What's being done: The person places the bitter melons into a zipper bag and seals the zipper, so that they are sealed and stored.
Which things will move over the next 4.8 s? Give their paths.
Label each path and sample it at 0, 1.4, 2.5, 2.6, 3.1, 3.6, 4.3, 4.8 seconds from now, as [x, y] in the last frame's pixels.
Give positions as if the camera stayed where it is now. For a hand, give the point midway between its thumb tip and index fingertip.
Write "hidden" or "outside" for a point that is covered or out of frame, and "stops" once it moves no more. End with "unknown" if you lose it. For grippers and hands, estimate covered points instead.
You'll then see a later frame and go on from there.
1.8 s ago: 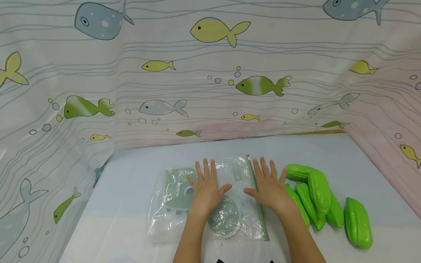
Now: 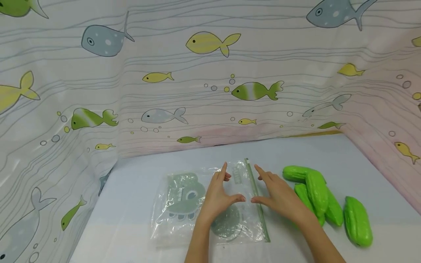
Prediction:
left hand: [232, 180] [245, 192] [245, 201] stops
right hand: [250, 184] [250, 194] [248, 200] [248, 200] [249, 201] [249, 202] [246, 198] [248, 198]

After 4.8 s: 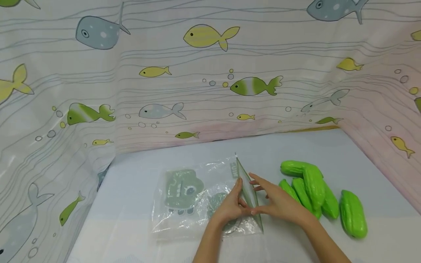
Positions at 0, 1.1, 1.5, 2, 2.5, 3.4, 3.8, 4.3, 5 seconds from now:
green bitter melon: [314, 187] [314, 187] [314, 187] [314, 187] [314, 187] [316, 186] [316, 184] [300, 181] [286, 179]
right hand: [247, 192] [275, 191] [285, 187] [300, 181] [308, 181] [310, 181] [310, 179] [296, 177] [281, 176]

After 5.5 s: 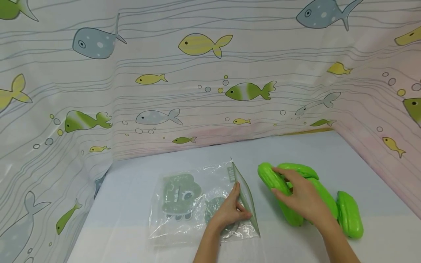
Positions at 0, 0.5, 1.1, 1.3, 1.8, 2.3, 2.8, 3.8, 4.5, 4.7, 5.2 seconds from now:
green bitter melon: [274, 183] [271, 183] [261, 186] [257, 189] [251, 193] [248, 197] [250, 200] [251, 200] [249, 201] [247, 202] [244, 206]
right hand: [270, 180] [266, 181] [256, 185] [252, 187] [246, 190] [243, 192] [246, 194] [247, 193] [246, 195] [245, 197] [244, 199]

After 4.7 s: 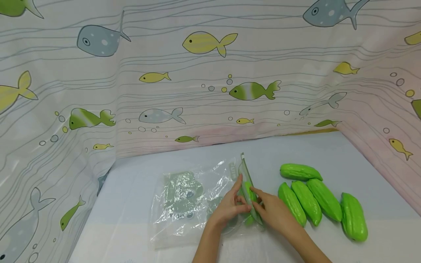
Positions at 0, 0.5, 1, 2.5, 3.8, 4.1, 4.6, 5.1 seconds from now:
green bitter melon: [250, 202] [247, 206] [243, 208] stops
right hand: [247, 197] [247, 199] [249, 201] [272, 199] [283, 202] [283, 202] stops

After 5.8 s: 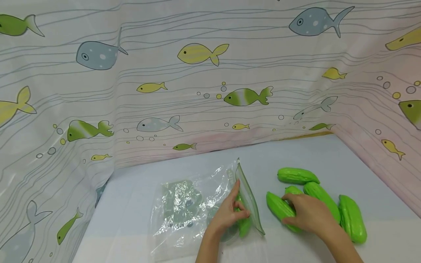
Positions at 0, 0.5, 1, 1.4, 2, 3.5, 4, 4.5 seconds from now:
green bitter melon: [283, 211] [281, 204] [279, 195] [273, 193] [266, 189] [254, 203] stops
right hand: [279, 212] [279, 203] [277, 195] [271, 193] [263, 190] [252, 199] stops

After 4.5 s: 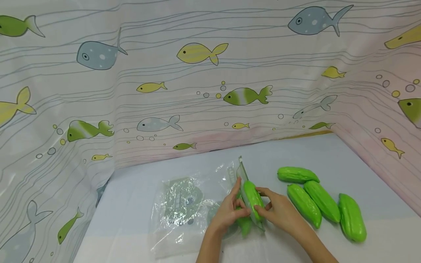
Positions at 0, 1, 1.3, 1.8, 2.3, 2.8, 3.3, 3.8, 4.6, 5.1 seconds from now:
green bitter melon: [254, 201] [249, 205] [242, 216] stops
right hand: [251, 199] [250, 208] [251, 212] [250, 209] [256, 203] [272, 202] [282, 199] [288, 197] [292, 198] [293, 198]

